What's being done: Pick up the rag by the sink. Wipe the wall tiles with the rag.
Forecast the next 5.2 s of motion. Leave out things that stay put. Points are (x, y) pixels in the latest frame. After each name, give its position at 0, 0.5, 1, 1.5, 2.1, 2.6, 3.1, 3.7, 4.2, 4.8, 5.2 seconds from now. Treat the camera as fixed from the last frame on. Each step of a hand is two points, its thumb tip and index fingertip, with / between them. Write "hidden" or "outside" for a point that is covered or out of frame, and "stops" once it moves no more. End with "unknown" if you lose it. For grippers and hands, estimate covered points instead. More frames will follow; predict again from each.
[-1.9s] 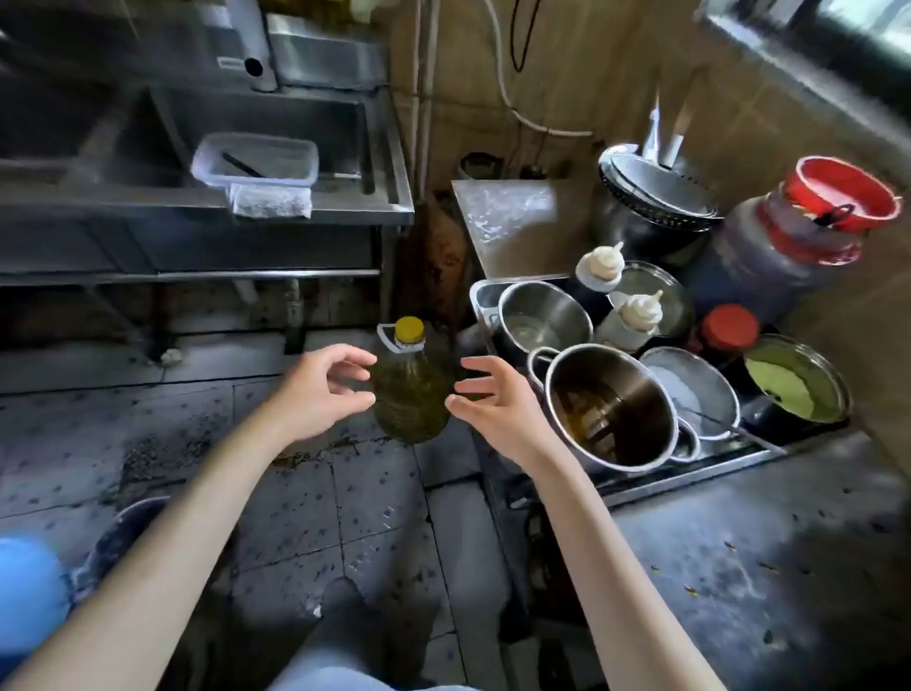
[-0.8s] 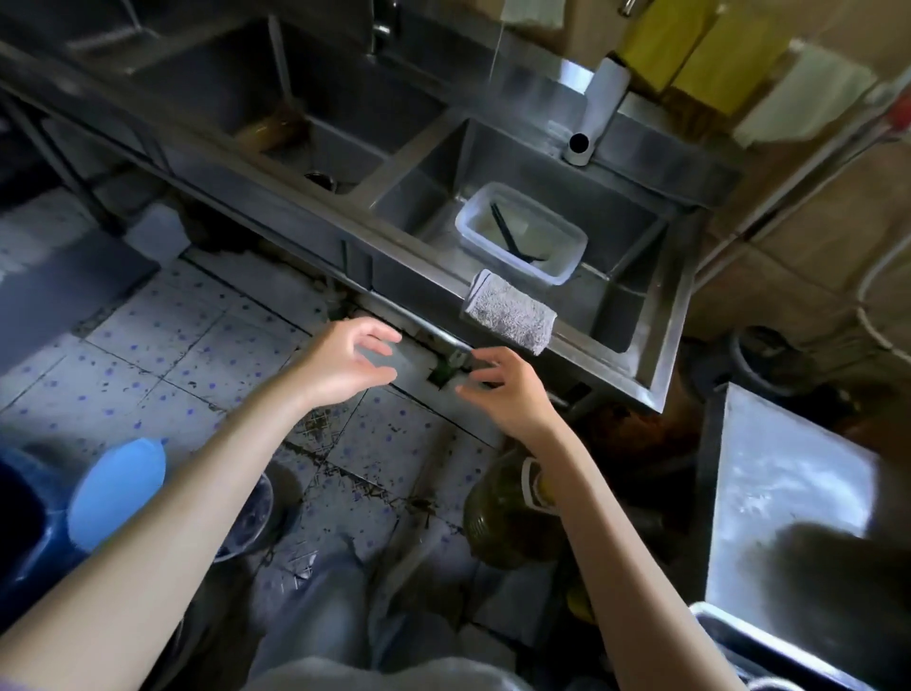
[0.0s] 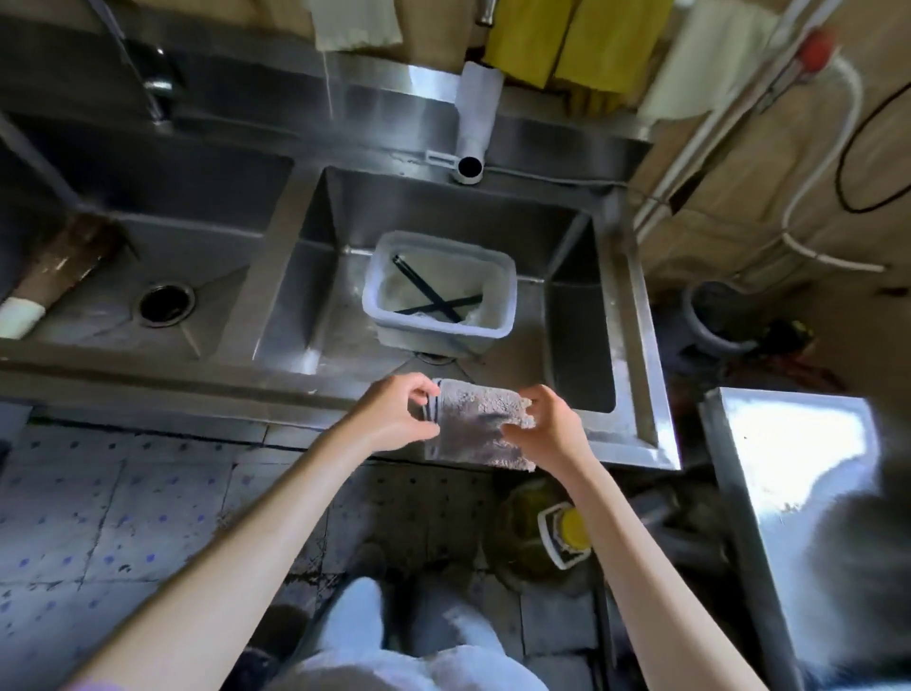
folded gray rag: (477, 423) (479, 422) (495, 424) (591, 465) outside outside outside outside outside outside outside
left hand: (441, 428)/(442, 395) (462, 431)/(459, 406) (464, 412)/(490, 398) (566, 450)/(597, 431) outside outside outside unknown
right hand: (502, 426)/(518, 391) (505, 432)/(508, 399) (535, 429)/(522, 399) (595, 499)/(636, 468) outside outside outside unknown

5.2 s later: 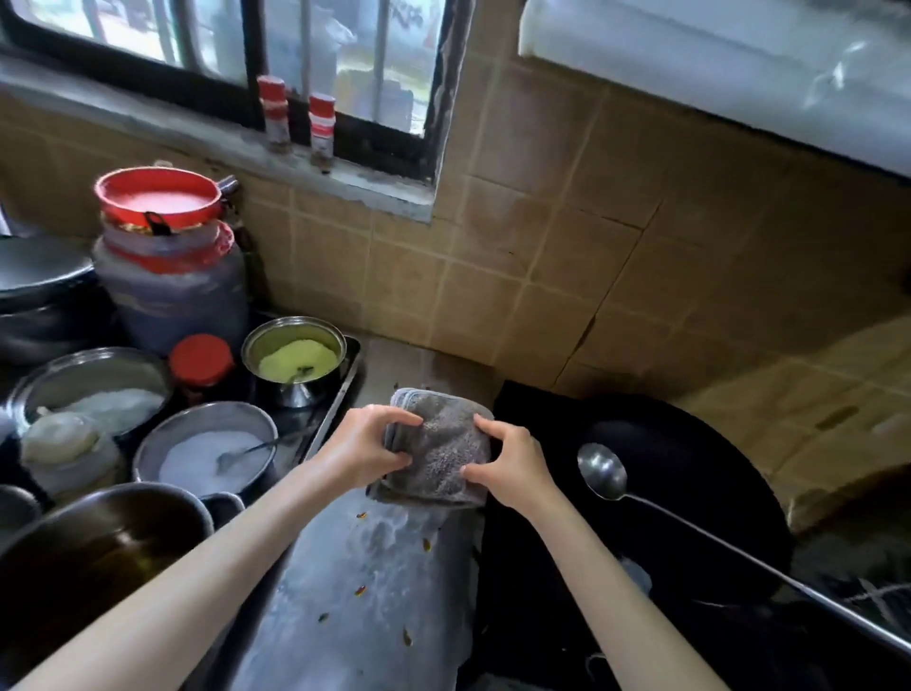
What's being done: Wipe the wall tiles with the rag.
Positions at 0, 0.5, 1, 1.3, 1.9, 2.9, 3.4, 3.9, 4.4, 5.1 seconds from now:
folded gray rag: (437, 447) (414, 416) (470, 390) (483, 363) (525, 269) (554, 168) (554, 146) (516, 196) (493, 245) (477, 295)
left hand: (407, 461)/(419, 419) (384, 430)/(397, 391) (447, 401)/(455, 363) (460, 369)/(468, 337) (502, 274)/(515, 244) (520, 201)/(528, 148) (533, 170)/(534, 106) (496, 221)/(498, 167) (476, 267)/(476, 220) (449, 319)/(462, 277)
right hand: (459, 471)/(475, 416) (434, 440)/(451, 386) (490, 408)/(500, 362) (500, 379)/(508, 332) (550, 281)/(558, 232) (576, 199)/(595, 137) (562, 175)/(583, 114) (525, 232)/(540, 177) (503, 282)/(515, 231) (492, 324)/(497, 284)

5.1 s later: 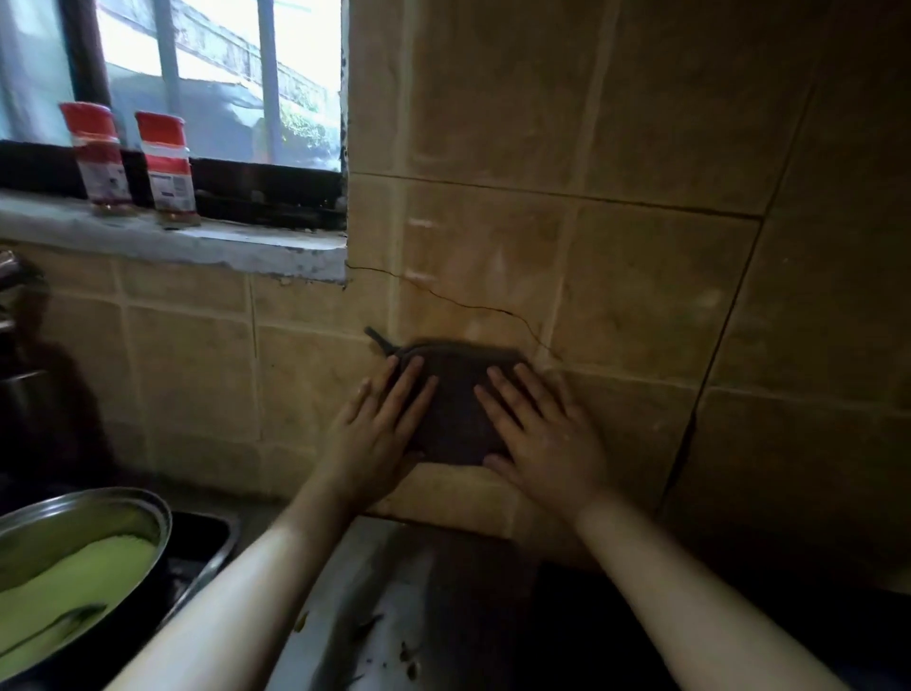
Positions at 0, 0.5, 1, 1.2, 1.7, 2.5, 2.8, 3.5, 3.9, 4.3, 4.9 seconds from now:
folded gray rag: (457, 405) (478, 436) (542, 451) (546, 445) (549, 419) (565, 316) (584, 262) (702, 109) (740, 164) (716, 219) (651, 345)
left hand: (414, 457)/(424, 374) (434, 490)/(444, 409) (497, 503)/(512, 422) (509, 497)/(517, 417) (503, 469)/(516, 385) (505, 375)/(527, 278) (534, 310)/(561, 204) (640, 172)/(687, 27) (676, 224)/(734, 93) (657, 272)/(711, 158) (578, 396)/(618, 306)
right hand: (494, 457)/(489, 380) (533, 458)/(518, 415) (593, 498)/(597, 428) (598, 481)/(599, 419) (609, 442)/(604, 387) (614, 382)/(611, 284) (629, 297)/(635, 202) (767, 122)/(781, 22) (781, 219)/(820, 96) (748, 285)/(782, 166) (694, 398)/(711, 305)

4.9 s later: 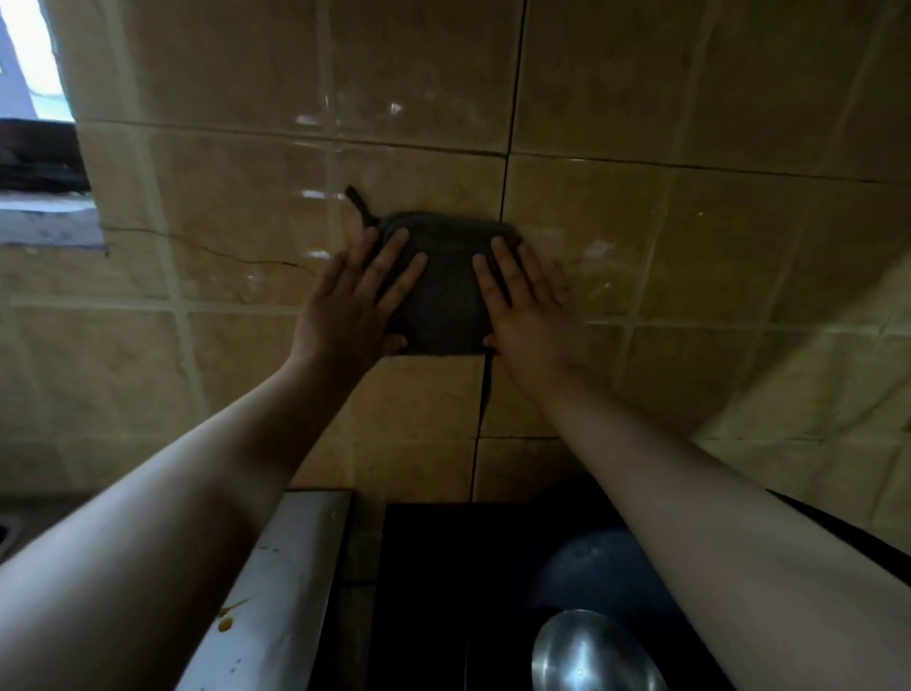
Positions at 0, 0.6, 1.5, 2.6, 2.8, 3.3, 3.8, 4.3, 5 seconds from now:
folded gray rag: (444, 285) (436, 347) (488, 395) (532, 316) (533, 278) (547, 202) (585, 102) (630, 115) (612, 257)
left hand: (394, 343)/(408, 250) (391, 395)/(414, 312) (434, 442)/(455, 369) (470, 359)/(501, 280) (469, 318)/(495, 236) (504, 237)/(535, 146) (537, 146)/(567, 22) (579, 157)/(628, 39) (549, 301)/(591, 215)
right hand: (487, 330)/(484, 241) (487, 407)/(483, 336) (553, 415)/(541, 375) (575, 375)/(589, 303) (575, 328)/(592, 243) (589, 231)/(603, 141) (630, 161)/(651, 22) (667, 185)/(701, 54) (642, 311)/(666, 215)

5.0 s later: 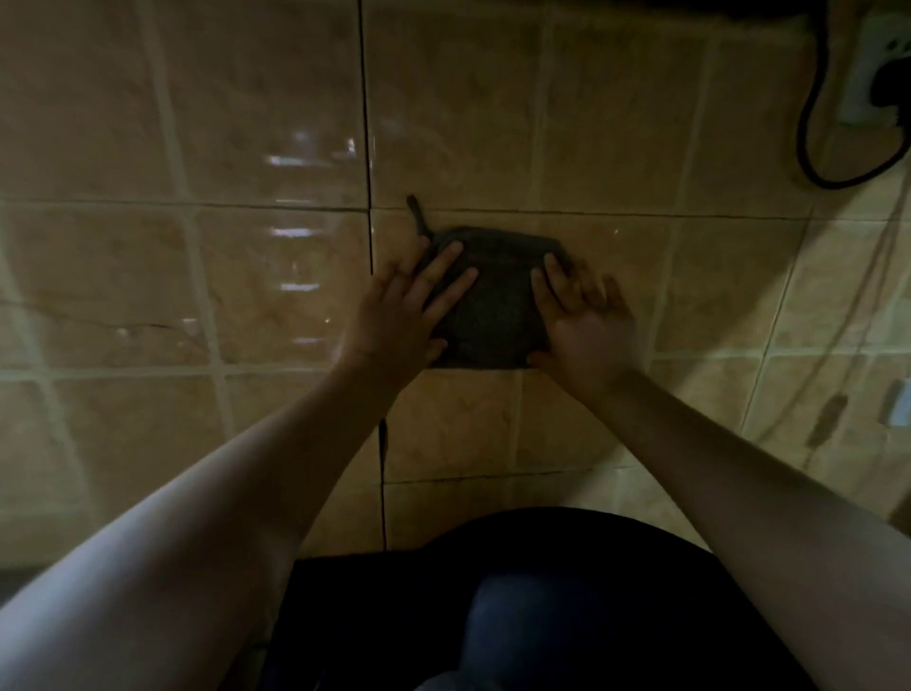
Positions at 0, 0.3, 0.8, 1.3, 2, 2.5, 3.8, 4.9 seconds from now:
folded gray rag: (492, 298) (487, 349) (485, 414) (495, 431) (560, 413) (561, 410) (604, 259) (674, 193)
left hand: (440, 343)/(465, 260) (442, 395)/(464, 321) (429, 450)/(462, 384) (438, 470)/(471, 403) (500, 452)/(544, 377) (502, 458)/(547, 375) (555, 297)/(591, 203) (623, 240)/(664, 137)
right hand: (528, 348)/(538, 256) (542, 435)/(547, 345) (547, 485)/(546, 412) (555, 462)/(552, 415) (595, 479)/(615, 401) (599, 483)/(617, 397) (626, 300)/(662, 196) (684, 242)/(729, 126)

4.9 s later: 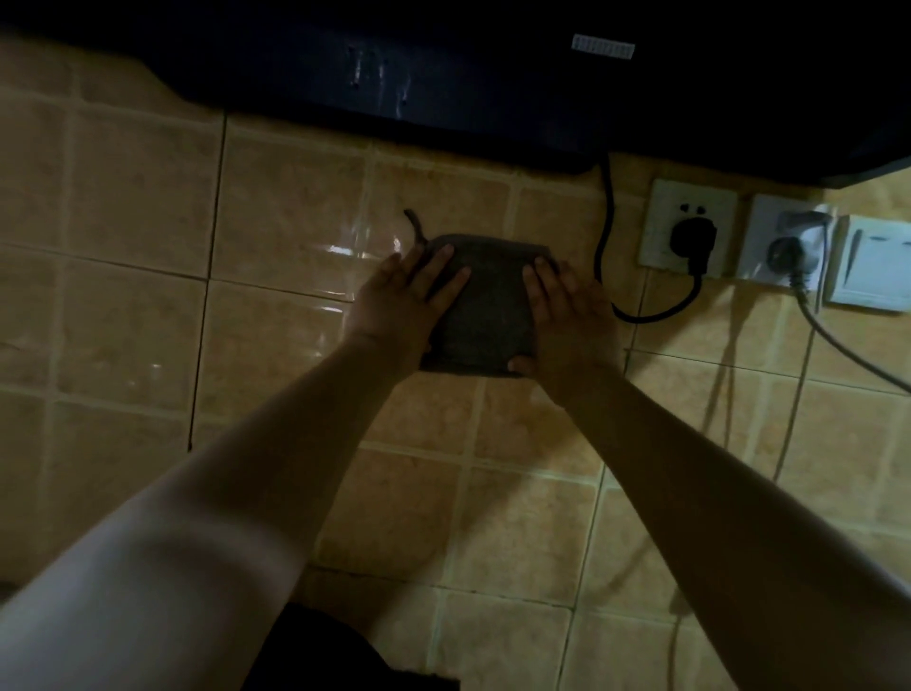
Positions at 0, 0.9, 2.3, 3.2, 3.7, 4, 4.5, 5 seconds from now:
folded gray rag: (484, 305) (487, 418) (413, 516) (465, 539) (524, 552) (528, 555) (540, 543) (574, 446)
left hand: (439, 340)/(467, 256) (437, 457)/(466, 381) (343, 542)/(402, 467) (398, 565)/(460, 491) (462, 597)/(518, 504) (503, 571)/(539, 513) (533, 589)/(535, 498) (554, 494)/(535, 397)
right hand: (501, 351)/(531, 255) (509, 465)/(535, 377) (426, 578)/(457, 495) (490, 589)/(514, 523) (554, 604)/(573, 533) (557, 594)/(567, 530) (578, 579)/(582, 501) (601, 484)/(612, 395)

